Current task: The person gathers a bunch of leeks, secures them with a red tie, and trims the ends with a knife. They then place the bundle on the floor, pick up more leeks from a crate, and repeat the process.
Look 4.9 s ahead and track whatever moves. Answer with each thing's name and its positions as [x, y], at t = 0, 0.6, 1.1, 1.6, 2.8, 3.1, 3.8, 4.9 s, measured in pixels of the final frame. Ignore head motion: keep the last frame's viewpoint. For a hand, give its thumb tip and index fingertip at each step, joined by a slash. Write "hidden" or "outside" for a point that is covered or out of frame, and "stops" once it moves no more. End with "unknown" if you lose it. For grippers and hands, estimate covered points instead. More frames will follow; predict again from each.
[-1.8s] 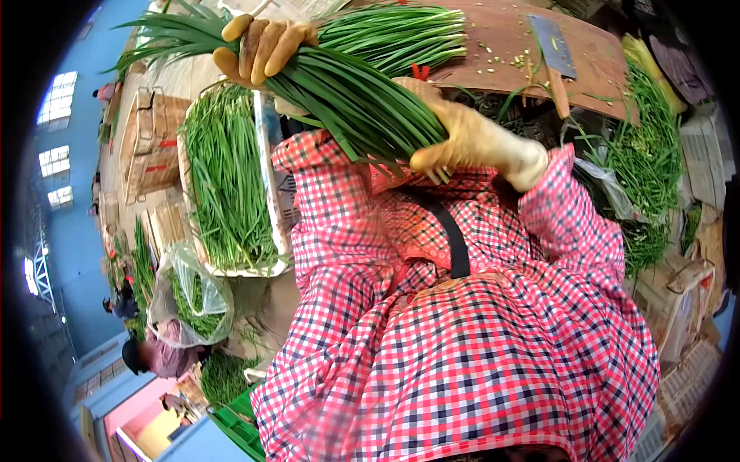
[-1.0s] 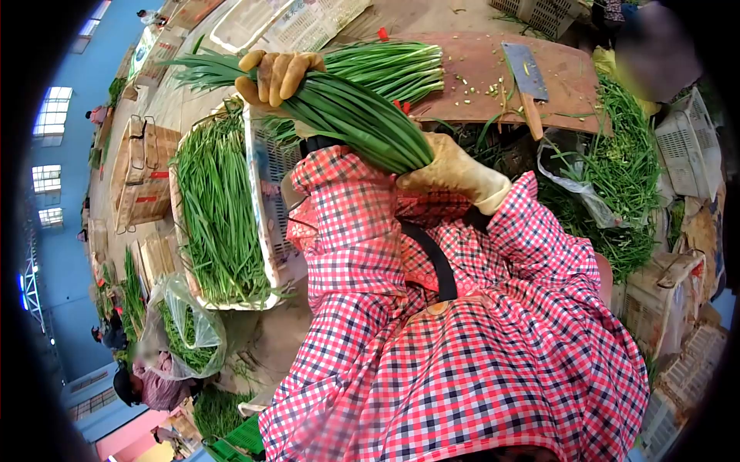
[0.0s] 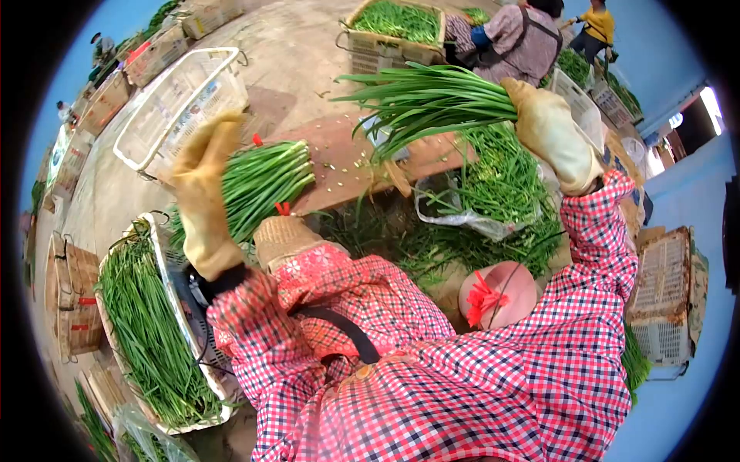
bunch of green leeks: [445, 99] [251, 148] [224, 161] [222, 158] [243, 185] [231, 191] [230, 193] [237, 194]
left hand: [230, 127]/[232, 118] [225, 137]/[258, 113] [186, 157]/[203, 134] [213, 160]/[194, 152] [273, 221]/[246, 175] [248, 183]/[249, 149] [254, 194]/[256, 154] [232, 172]/[237, 141]
right hand: [521, 103]/[506, 85] [314, 135]/[317, 124] [269, 145]/[269, 135] [269, 133]/[259, 131] [284, 144]/[276, 141] [285, 150]/[275, 146] [285, 154]/[277, 146] [261, 158]/[269, 161]

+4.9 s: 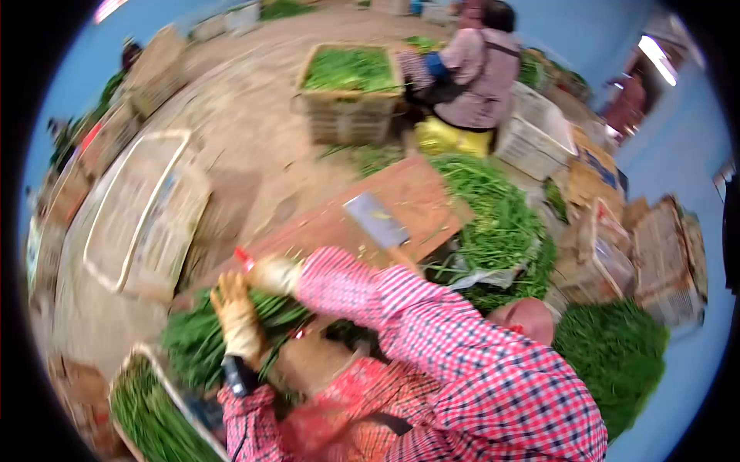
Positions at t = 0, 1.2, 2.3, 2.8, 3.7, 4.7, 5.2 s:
bunch of green leeks: [231, 323] [256, 310] [258, 315] [258, 316] [257, 315] [244, 308] [250, 308]
red tie strip: [295, 335] [295, 335] [295, 335] [301, 332] [333, 349] [516, 352] [511, 348]
left hand: [218, 299]/[215, 267] [255, 320]/[246, 284] [256, 320]/[247, 288] [255, 319]/[247, 286] [257, 320]/[246, 289] [241, 322]/[231, 293] [254, 327]/[235, 282]
right hand: [245, 278]/[254, 277] [328, 314]/[320, 306] [324, 338]/[325, 329] [301, 336]/[303, 334] [382, 370]/[375, 369] [519, 356]/[518, 358] [509, 359]/[515, 359]

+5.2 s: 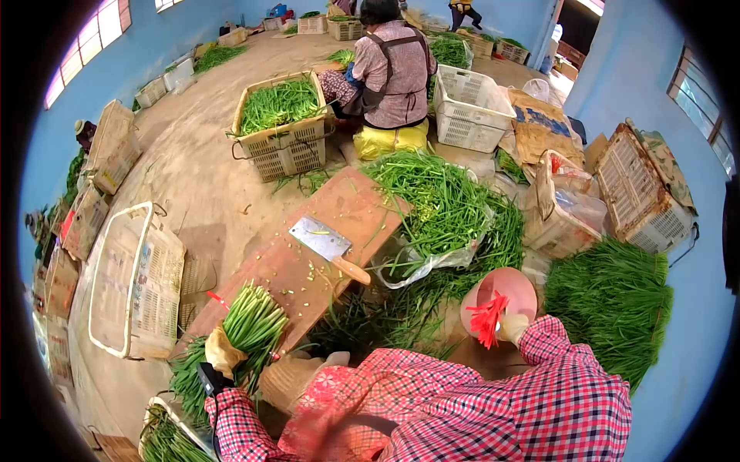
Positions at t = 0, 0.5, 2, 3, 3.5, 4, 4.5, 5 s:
red tie strip: [275, 355] [275, 355] [275, 355] [275, 355] [275, 355] [275, 355] [217, 302] [214, 301]
right hand: [493, 332]/[500, 330] [315, 325]/[303, 319] [269, 275]/[252, 266] [232, 308]/[243, 308] [260, 327]/[233, 304] [254, 324]/[232, 304] [273, 368]/[266, 365] [231, 330]/[224, 326]

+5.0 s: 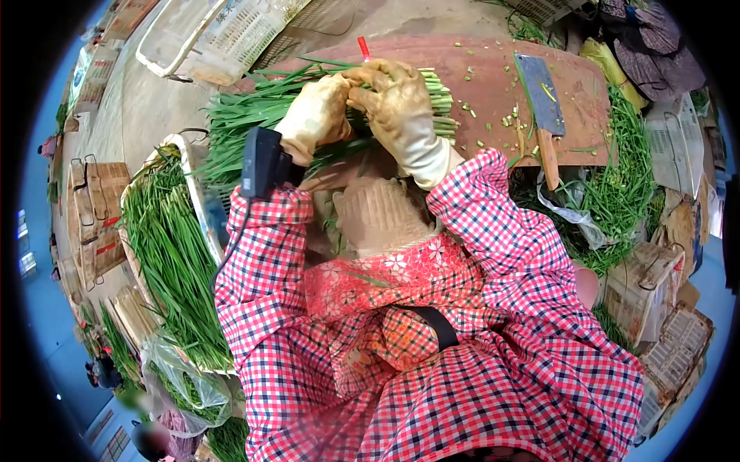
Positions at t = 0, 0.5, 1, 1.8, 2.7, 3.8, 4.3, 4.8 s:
bunch of green leeks: [341, 113] [334, 117] [341, 97] [344, 122] [344, 122] [338, 110] [352, 103] [344, 108]
red tie strip: [363, 49] [371, 108] [369, 44] [393, 178] [385, 194] [363, 48] [367, 119] [363, 124]
left hand: [347, 123]/[355, 89] [364, 117]/[365, 80] [377, 113]/[366, 82] [366, 92]/[368, 72] [366, 98]/[359, 84] [350, 101]/[354, 80] [366, 111]/[366, 100] [365, 110]/[365, 102]
right hand: [357, 101]/[350, 90] [349, 76]/[349, 67] [358, 77]/[347, 69] [473, 108]/[470, 90] [384, 200]/[371, 185] [332, 92]/[335, 82] [504, 81]/[509, 56] [467, 81]/[469, 57]

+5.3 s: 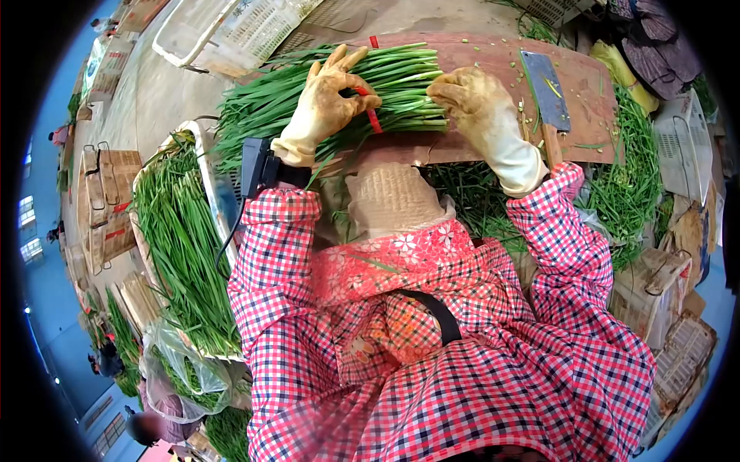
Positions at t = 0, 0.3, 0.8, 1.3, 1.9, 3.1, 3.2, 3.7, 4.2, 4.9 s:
red tie strip: [372, 115] [371, 116] [372, 112] [373, 111] [371, 113] [373, 107] [374, 106] [373, 99] stops
left hand: [373, 103]/[371, 93] [368, 101]/[369, 93] [376, 92]/[370, 87] [373, 85]/[365, 81] [374, 94]/[365, 89] [374, 84]/[368, 74] [373, 85]/[370, 76] [378, 73]/[371, 65] [370, 70]/[368, 60] [369, 64]/[360, 63]
right hand: [436, 96]/[432, 86] [429, 108]/[426, 103] [437, 103]/[438, 96] [486, 104]/[477, 96] [389, 30]/[396, 8] [396, 68]/[411, 29] [392, 122]/[401, 54] [387, 118]/[375, 57] [387, 119]/[380, 60] [381, 98]/[381, 62]

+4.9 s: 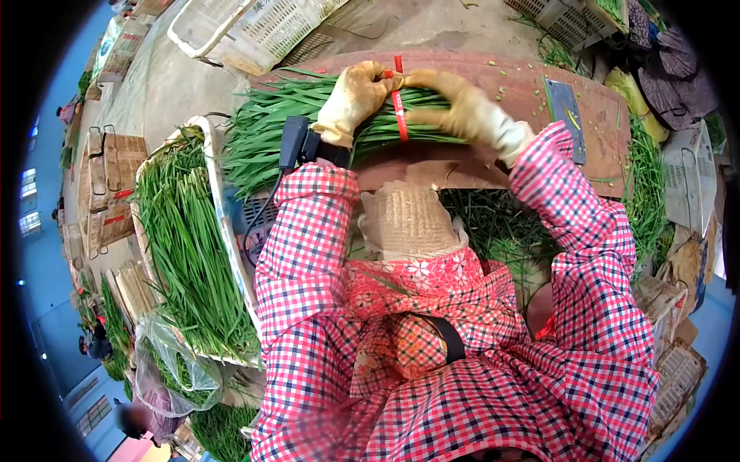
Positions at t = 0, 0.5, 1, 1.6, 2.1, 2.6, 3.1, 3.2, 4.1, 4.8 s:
bunch of green leeks: [364, 121] [359, 120] [357, 132] [348, 147] [349, 139] [333, 144] [322, 142] [324, 142] [346, 148] [340, 129]
red tie strip: [399, 113] [404, 117] [406, 133] [404, 139] [403, 133] [409, 135] [416, 137] [418, 138] [413, 147] hidden
left hand: [397, 79]/[387, 76] [402, 87]/[395, 81] [405, 102]/[401, 96] [400, 112]/[396, 102] [400, 97]/[398, 94] [394, 99]/[391, 98] [404, 106]/[402, 101] [407, 104]/[401, 104] [401, 109]/[398, 105] [405, 105]/[405, 101]
right hand: [410, 119]/[410, 79] [392, 55]/[395, 56] [384, 79]/[388, 76] [402, 103]/[402, 103] [405, 107]/[407, 106] [396, 105]/[400, 101] [394, 106]/[406, 102] [403, 102]/[414, 98] [402, 123]/[401, 118] [386, 137]/[387, 130]

